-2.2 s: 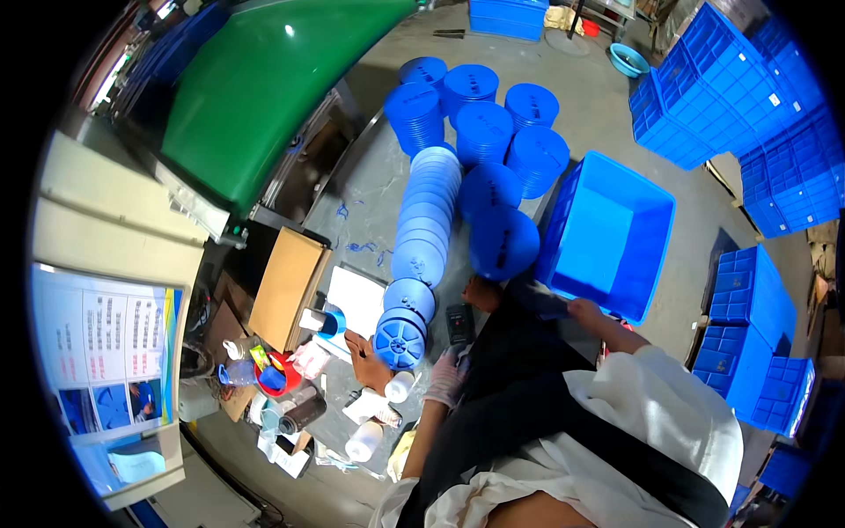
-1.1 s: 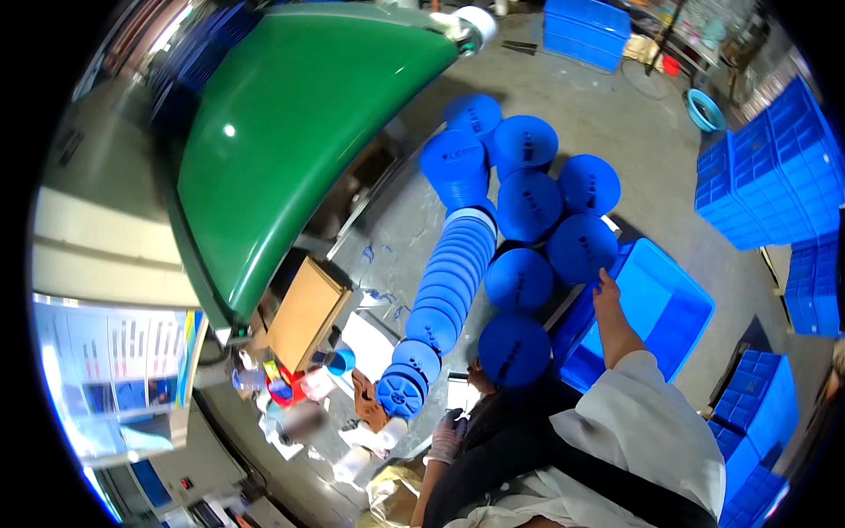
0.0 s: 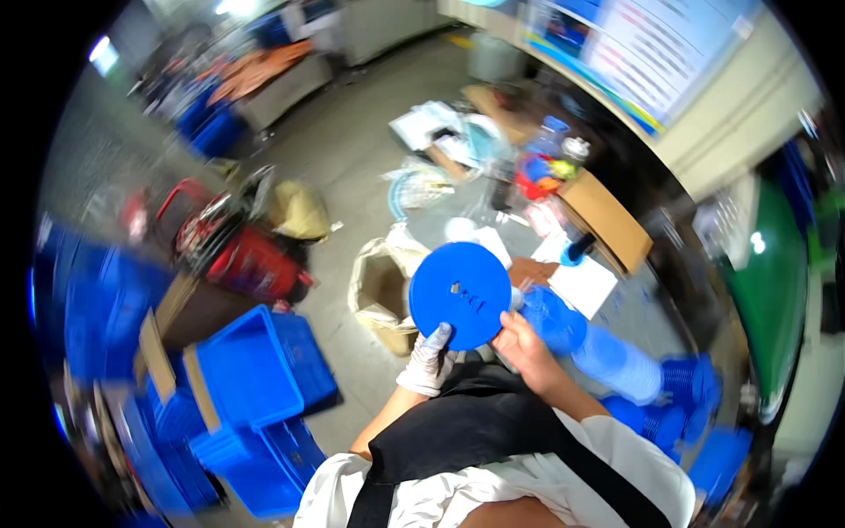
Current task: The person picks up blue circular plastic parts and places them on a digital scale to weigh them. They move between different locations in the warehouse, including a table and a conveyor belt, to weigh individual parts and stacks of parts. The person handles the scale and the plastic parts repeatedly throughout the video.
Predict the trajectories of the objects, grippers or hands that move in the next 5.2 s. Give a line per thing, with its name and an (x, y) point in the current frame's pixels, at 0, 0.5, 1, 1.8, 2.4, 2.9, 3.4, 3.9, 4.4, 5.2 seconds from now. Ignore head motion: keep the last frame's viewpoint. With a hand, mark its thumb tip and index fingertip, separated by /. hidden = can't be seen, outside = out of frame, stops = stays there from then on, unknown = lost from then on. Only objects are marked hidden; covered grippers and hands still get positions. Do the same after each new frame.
blue plastic disc with slots: hidden hidden hidden (208, 189) (219, 96) (196, 86) (172, 117) (153, 146) (138, 166) (150, 183)
blue plastic disc with slots: (459, 294) (322, 391) (235, 324) (212, 159) (229, 76) (234, 44) (172, 98) (148, 134) (135, 154) (147, 174)
left hand: (445, 330)/(447, 307) (334, 419)/(331, 396) (229, 342)/(241, 326) (214, 184)/(222, 182) (227, 96)/(229, 96) (197, 91)/(195, 92) (180, 110)/(179, 115) (155, 144)/(154, 147) (139, 166)/(136, 170) (149, 183)/(149, 186)
right hand: (508, 313)/(498, 307) (384, 349)/(380, 353) (291, 296)/(289, 298) (251, 151)/(250, 156) (256, 72)/(256, 76) (239, 49)/(234, 50) (189, 100)/(189, 102) (162, 134)/(163, 137) (158, 143)/(160, 146) (187, 122)/(189, 122)

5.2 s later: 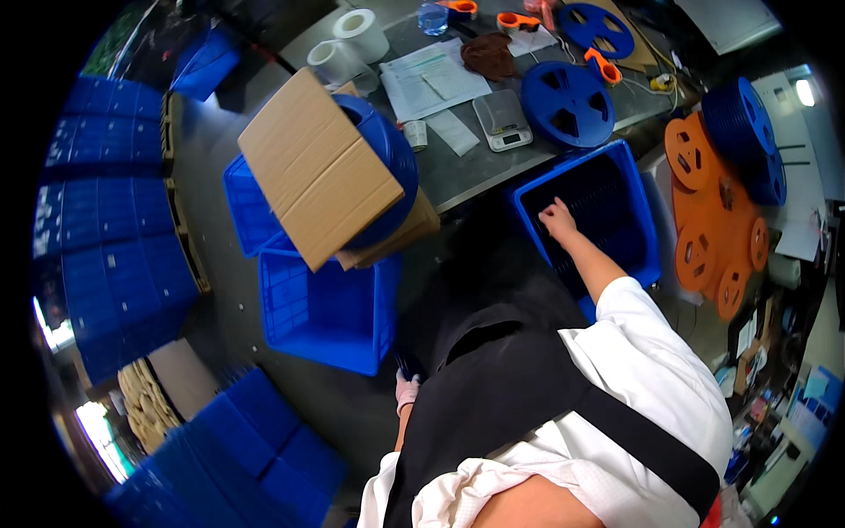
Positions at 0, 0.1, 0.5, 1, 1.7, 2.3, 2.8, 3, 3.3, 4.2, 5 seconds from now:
blue plastic disc with slots: (403, 364) (394, 351) (430, 338) (442, 319) (443, 321) (424, 346) (392, 380) (404, 377) (411, 341) (417, 277) (415, 296)
blue plastic disc with slots: (408, 364) (399, 351) (436, 343) (448, 325) (449, 328) (429, 346) (396, 380) (407, 376) (413, 342) (412, 295) (397, 333)
small silver digital scale: (502, 120) (502, 120) (502, 120) (502, 120) (497, 123) (495, 134) (466, 314) (446, 328) (433, 300) (438, 286) (412, 326)
left hand: (418, 378)/(401, 370) (410, 369)/(394, 357) (437, 355)/(423, 345) (454, 337)/(436, 327) (456, 339)/(436, 329) (431, 366)/(416, 352) (395, 389)/(390, 381) (404, 385)/(403, 379) (410, 350)/(410, 348) (418, 290)/(420, 288) (409, 306)/(409, 299)
right hand: (540, 216)/(544, 216) (532, 203)/(537, 203) (521, 170)/(524, 169) (524, 159)/(530, 162) (522, 139)/(521, 150) (526, 155)/(525, 154) (509, 320)/(506, 317) (484, 329)/(480, 328) (463, 299)/(460, 299) (456, 272)/(456, 274) (370, 297)/(372, 277)

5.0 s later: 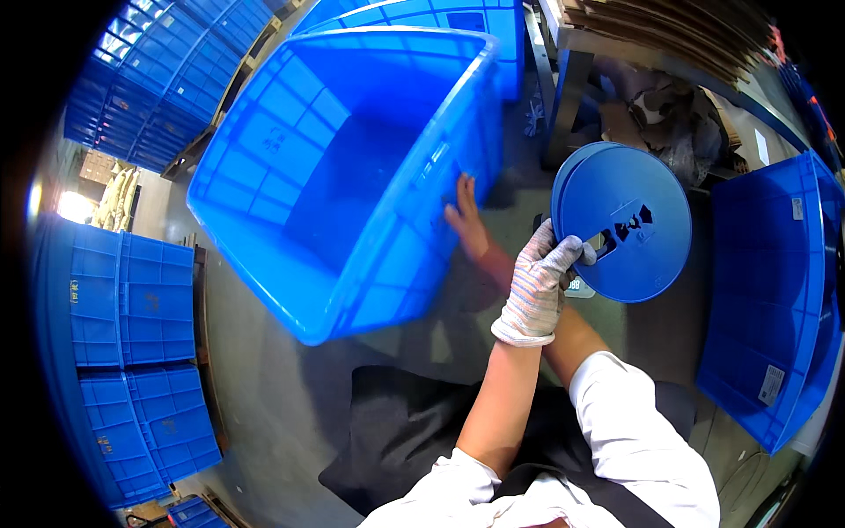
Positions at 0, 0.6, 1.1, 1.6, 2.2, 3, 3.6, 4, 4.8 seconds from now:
blue plastic disc with slots: (605, 216) (591, 211) (578, 232) (465, 239) (475, 247) (494, 247) (498, 245) (489, 251) (482, 253)
blue plastic disc with slots: (625, 224) (615, 219) (613, 242) (654, 217) (562, 235) stops
left hand: (570, 239)/(573, 222) (584, 238)/(585, 228) (575, 260)/(570, 248) (477, 254)/(453, 254) (482, 267)/(454, 268) (502, 263)/(475, 262) (498, 259)/(470, 260) (491, 264)/(463, 264) (479, 267)/(457, 265)
right hand: (432, 205)/(459, 175) (636, 217)/(617, 220) (652, 237)/(646, 220) (687, 227)/(684, 211) (583, 210)/(578, 200) (675, 253)/(679, 254) (669, 256)/(674, 254) (651, 257)/(655, 254) (600, 234)/(602, 239)

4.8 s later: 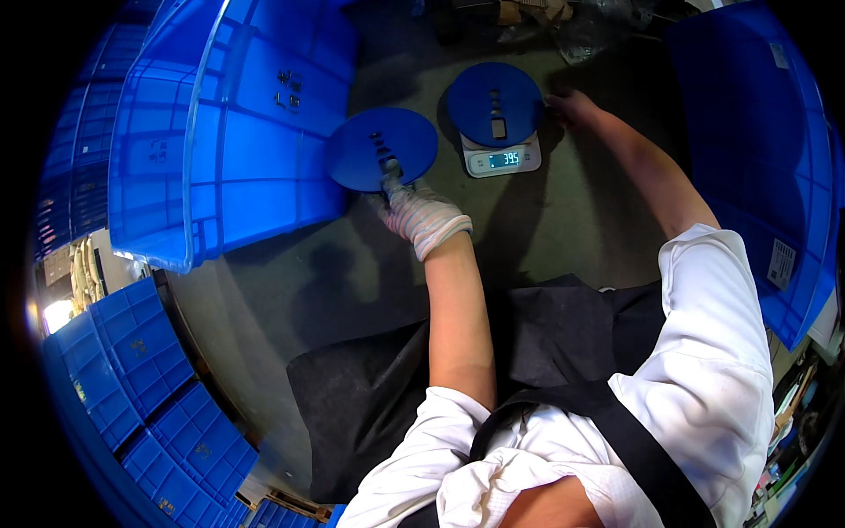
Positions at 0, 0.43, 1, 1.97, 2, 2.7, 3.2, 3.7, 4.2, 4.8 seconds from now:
blue plastic disc with slots: (382, 149) (379, 152) (380, 155) (409, 145) (410, 143) (496, 114) (492, 104) stops
blue plastic disc with slots: (494, 104) (494, 104) (494, 104) (511, 94) (514, 87) (608, 90) (598, 95) (576, 80) (576, 80) (464, 115)
left hand: (383, 166)/(366, 172) (385, 166)/(364, 173) (390, 169)/(372, 178) (411, 166)/(396, 171) (413, 165)/(400, 169) (487, 138)/(473, 135) (473, 152)/(480, 153) (408, 167)/(416, 173) (409, 171)/(414, 172) (447, 138)/(424, 132)
right hand: (542, 97)/(547, 103) (539, 94)/(546, 104) (535, 94)/(542, 104) (555, 83)/(552, 87) (559, 79)/(555, 82) (645, 96)/(643, 100) (638, 97)/(636, 101) (618, 81)/(616, 85) (619, 79)/(616, 83) (522, 96)/(519, 102)

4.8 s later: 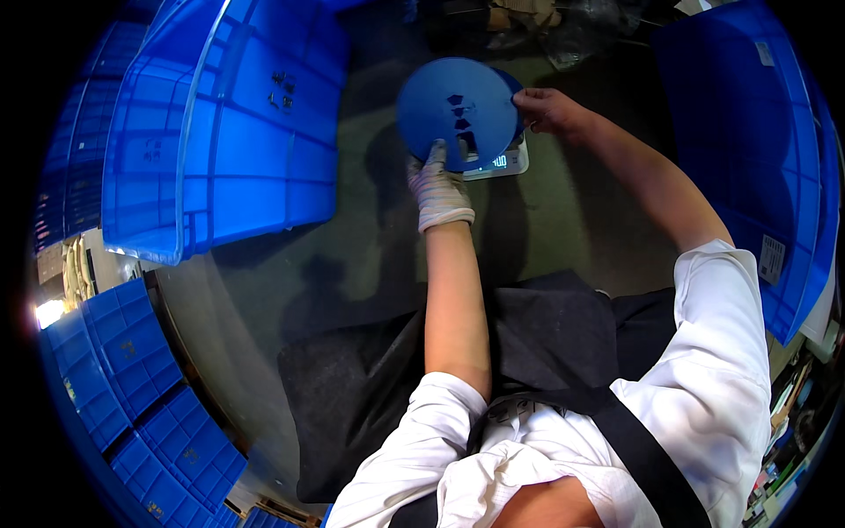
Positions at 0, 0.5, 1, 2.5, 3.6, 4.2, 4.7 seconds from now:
blue plastic disc with slots: (515, 90) (515, 90) (486, 106) (489, 112) stops
blue plastic disc with slots: (457, 115) (386, 145) (389, 147) (393, 147) (399, 146) (392, 150) (386, 154)
small silver digital scale: (503, 160) (503, 160) (503, 160) (503, 160) (503, 160) (488, 155) (480, 156)
left hand: (440, 139)/(417, 134) (380, 168)/(367, 177) (383, 170)/(371, 180) (387, 166)/(374, 176) (395, 166)/(384, 176) (384, 169)/(381, 180) (379, 172)/(379, 183)
right hand: (513, 99)/(511, 106) (530, 104)/(537, 97) (527, 108)/(531, 99) (558, 94)/(563, 86) (557, 119)/(552, 115) (531, 143)/(525, 138) (522, 150)/(519, 133)

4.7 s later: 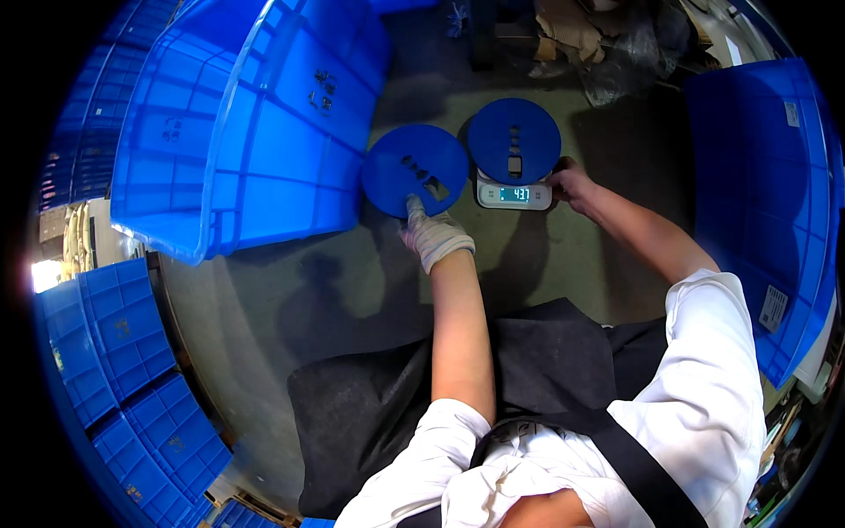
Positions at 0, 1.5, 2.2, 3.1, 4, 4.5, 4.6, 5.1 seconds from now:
blue plastic disc with slots: (514, 141) (460, 114) (462, 113) (462, 113) (461, 115) (577, 119) (600, 121) (619, 141)
blue plastic disc with slots: (415, 172) (392, 180) (395, 177) (395, 174) (395, 166) (422, 131) (437, 120) (454, 113)
small silver digital scale: (514, 189) (470, 159) (478, 150) stops
left hand: (409, 190)/(405, 201) (389, 202)/(380, 205) (392, 201)/(382, 203) (391, 198)/(381, 200) (397, 198)/(389, 186) (417, 165)/(403, 159) (430, 151)/(417, 145) (443, 134)/(427, 128)
right hand: (547, 182)/(545, 165) (497, 149)/(492, 129) (521, 103)/(519, 110) (547, 110)/(549, 109) (502, 116)/(505, 118) (616, 130)/(612, 126) (636, 138)/(632, 133) (650, 157)/(648, 153)

